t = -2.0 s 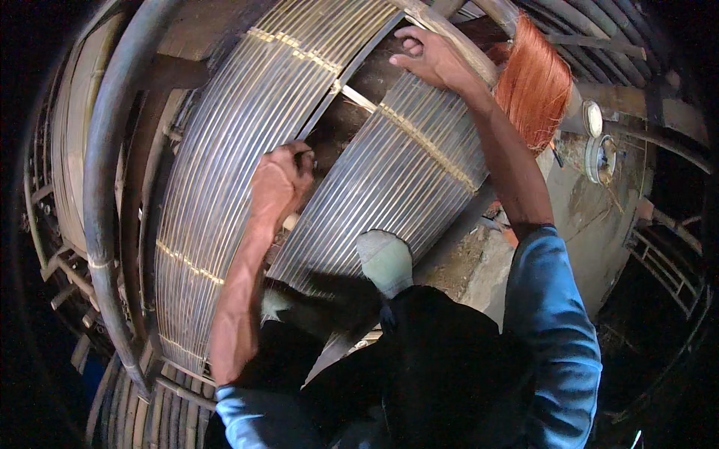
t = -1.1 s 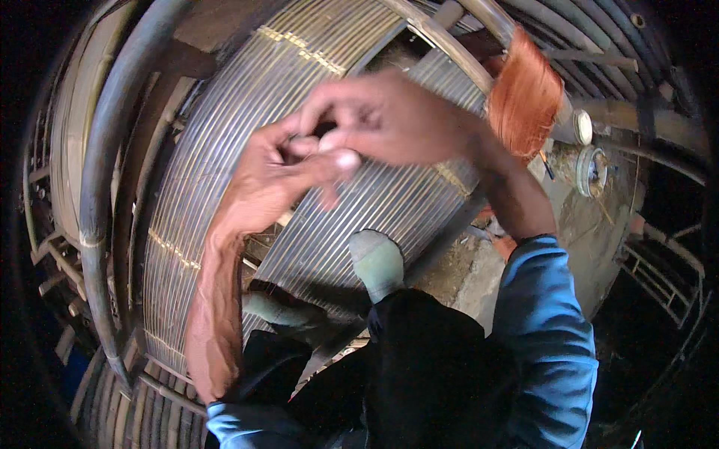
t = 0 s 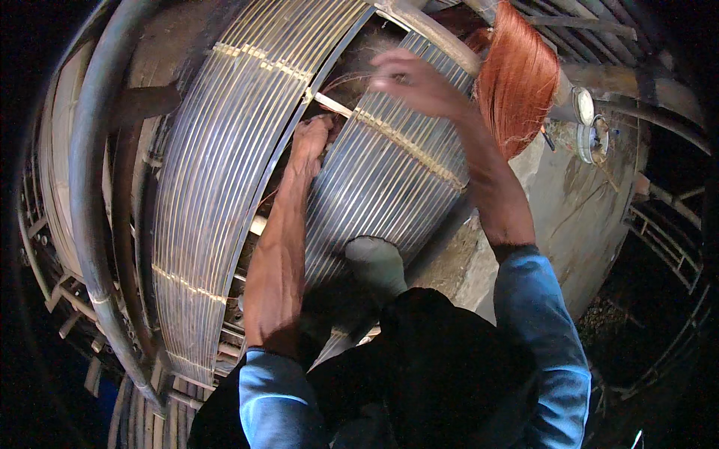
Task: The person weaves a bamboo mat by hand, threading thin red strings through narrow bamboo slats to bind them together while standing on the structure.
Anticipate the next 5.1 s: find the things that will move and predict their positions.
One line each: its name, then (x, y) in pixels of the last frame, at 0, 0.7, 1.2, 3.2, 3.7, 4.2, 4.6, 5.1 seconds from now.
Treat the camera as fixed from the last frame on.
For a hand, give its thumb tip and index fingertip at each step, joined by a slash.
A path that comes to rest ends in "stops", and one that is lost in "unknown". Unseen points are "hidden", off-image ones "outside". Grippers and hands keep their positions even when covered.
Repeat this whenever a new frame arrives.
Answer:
thin red string: (343, 79) (491, 186) hidden (376, 143) (381, 132) (418, 157) (363, 124) (366, 124)
left hand: (331, 120)/(340, 123) (450, 174)/(447, 151) unknown
right hand: (385, 80)/(378, 82) (532, 208)/(523, 199) (389, 249)/(381, 213) (443, 145)/(458, 125) (405, 157)/(410, 149) (499, 197)/(509, 186) (378, 138)/(386, 124) (380, 130)/(385, 145)

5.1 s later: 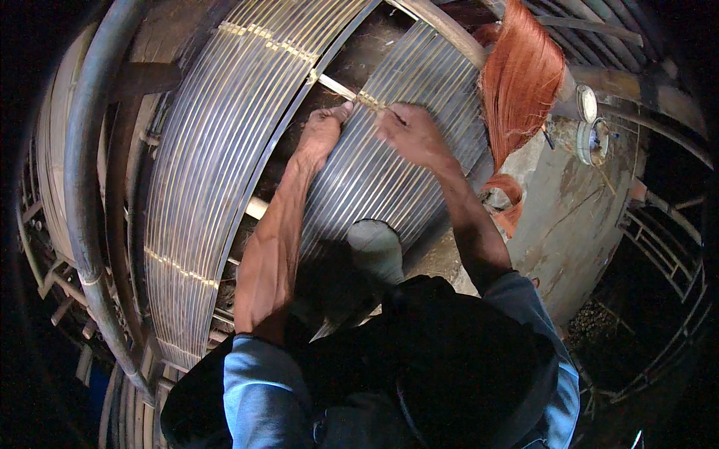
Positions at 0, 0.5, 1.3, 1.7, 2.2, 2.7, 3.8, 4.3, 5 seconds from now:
long narrow bamboo slat: (271, 146) (271, 146) (287, 118) (305, 142) (301, 154) (301, 151) (298, 175) (308, 163) (309, 161)
thin red string: (366, 109) (359, 102) (364, 102) (358, 97) hidden hidden hidden hidden hidden
left hand: (349, 108)/(357, 117) (357, 109)/(354, 111) (276, 139)/(275, 121) (303, 154)/(294, 151) (294, 168)/(290, 182) (290, 174)/(281, 190) (292, 187)/(284, 184) (304, 171)/(298, 181) (306, 166)/(301, 173)
right hand: (380, 115)/(384, 130) (398, 56)/(393, 75) (370, 102)/(378, 127) (363, 97)/(370, 115) (358, 44)/(368, 41) (352, 41)/(368, 48) (363, 46)/(374, 51) (369, 44)/(388, 53) (378, 80)/(384, 89)

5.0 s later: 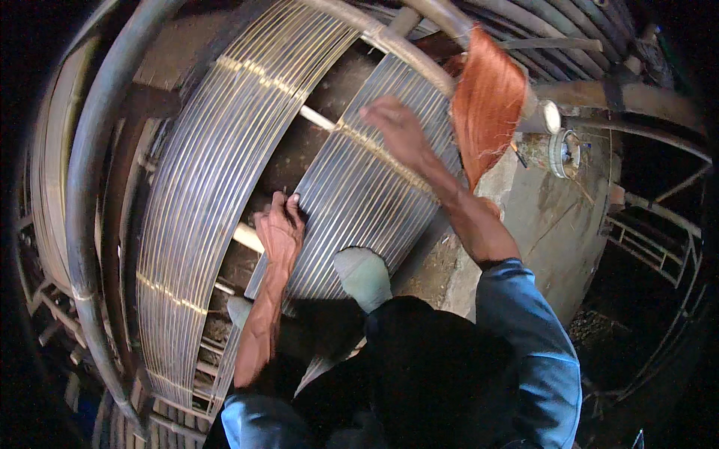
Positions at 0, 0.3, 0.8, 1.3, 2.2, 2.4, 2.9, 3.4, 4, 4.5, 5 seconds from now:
long narrow bamboo slat: (298, 192) (288, 209) (288, 209) (288, 209) (288, 209) (288, 209) (288, 209) (288, 209) hidden hidden hidden
thin red string: hidden hidden (319, 141) (325, 121) (413, 132) (446, 192) (351, 212) (316, 293) (329, 136) (341, 129) (335, 147)
left hand: (295, 197)/(290, 204) (398, 196)/(384, 157) (293, 185)/(288, 188) (330, 138)/(338, 135) (307, 134)/(314, 141) (380, 147)/(360, 118) (214, 257)/(200, 255) (202, 339)/(192, 322) (323, 120)/(327, 129) (328, 132)/(337, 139) (332, 140)/(334, 144)
right hand: (359, 115)/(364, 124) (330, 164)/(323, 159) (354, 100)/(349, 96) (339, 115)/(342, 114) (643, 220)/(618, 188) (617, 265)/(605, 261) (560, 188)/(559, 189) (406, 149)/(415, 127) (340, 142)/(344, 138) (371, 111)/(356, 113) (337, 154)/(337, 172)

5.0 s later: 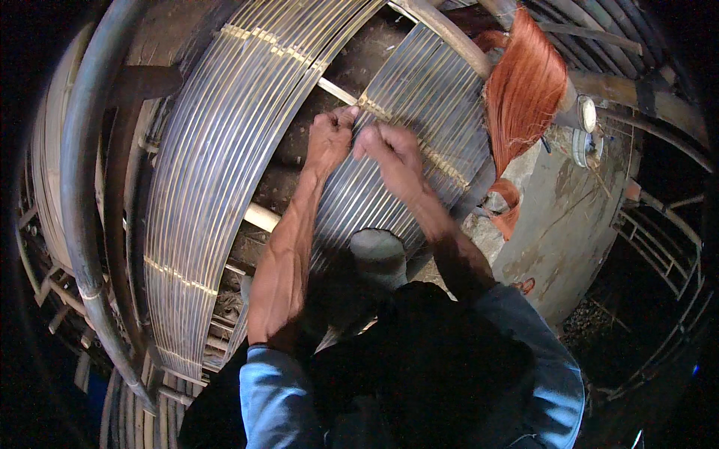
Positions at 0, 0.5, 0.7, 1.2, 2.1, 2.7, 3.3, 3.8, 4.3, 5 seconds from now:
thin red string: hidden hidden hidden (287, 319) (287, 319) (271, 319) (238, 435) (248, 262) (239, 293) (267, 331)
left hand: (355, 112)/(356, 116) (274, 120)/(264, 128) (263, 169)/(248, 167) (219, 249)/(210, 251) (264, 301)/(257, 298) (266, 325)/(265, 326) outside (249, 261)/(243, 257) (242, 299)/(205, 264) (315, 421)/(322, 423)
right hand: (363, 133)/(361, 151) (405, 124)/(398, 138) (440, 125)/(425, 122) (327, 167)/(322, 147) (262, 266)/(270, 252) (262, 268)/(269, 250) (251, 259)/(254, 245) (256, 248)/(250, 239) (248, 282)/(250, 280) (248, 248)/(247, 233)

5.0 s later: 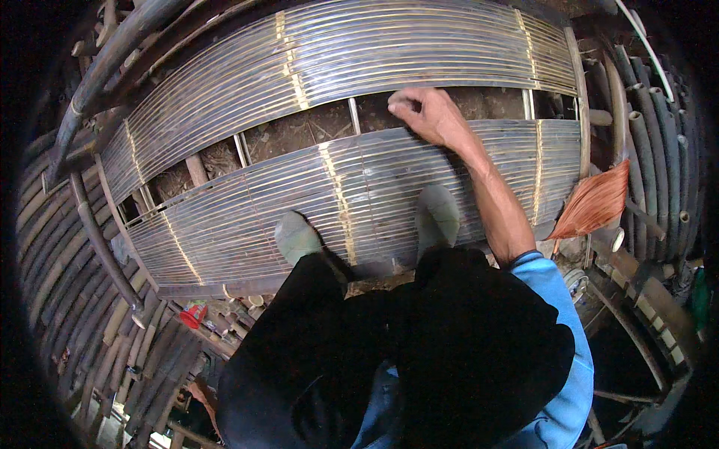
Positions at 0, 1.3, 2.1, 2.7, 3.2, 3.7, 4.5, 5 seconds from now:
thin red string: (292, 196) (341, 169) (333, 171) (313, 184) hidden hidden hidden hidden
thin red string: hidden hidden hidden hidden hidden (252, 207) (222, 214) (250, 177)
left hand: (198, 351)/(203, 358) (320, 192)/(310, 192) (295, 201)/(298, 203) (235, 207)/(247, 236) (259, 222)/(270, 253) (230, 203)/(222, 201) (169, 258)/(177, 256) (164, 209)/(166, 199)
right hand: (394, 108)/(396, 102) (367, 134)/(362, 126) (372, 130)/(366, 129) (358, 142)/(360, 122) (333, 205)/(342, 194) (290, 155)/(308, 152) (295, 146)/(312, 144) (272, 149)/(265, 137)

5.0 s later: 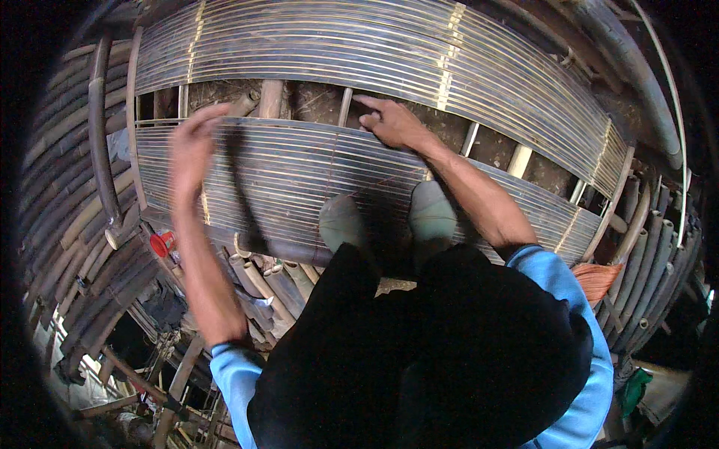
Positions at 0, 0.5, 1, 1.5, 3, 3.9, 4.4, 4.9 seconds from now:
long narrow bamboo slat: (362, 134) (362, 134) (362, 134) (362, 134) (362, 134) (362, 134) (362, 134) (285, 128)
thin red string: (335, 140) (338, 120) (315, 126) (266, 257) (309, 144) (259, 208) hidden hidden
left hand: (205, 130)/(212, 119) (317, 108)/(318, 91) (253, 164)/(245, 152) (142, 350)/(141, 355) (231, 208)/(247, 219) (207, 240)/(219, 245) (160, 150)/(153, 145) (166, 123)/(161, 125)
right hand: (358, 119)/(351, 101) (360, 119)/(356, 118) (386, 98)/(381, 99) (367, 107)/(363, 98) (347, 121)/(357, 125) (277, 201)/(289, 188) (271, 98)/(268, 86) (271, 90)/(285, 80)

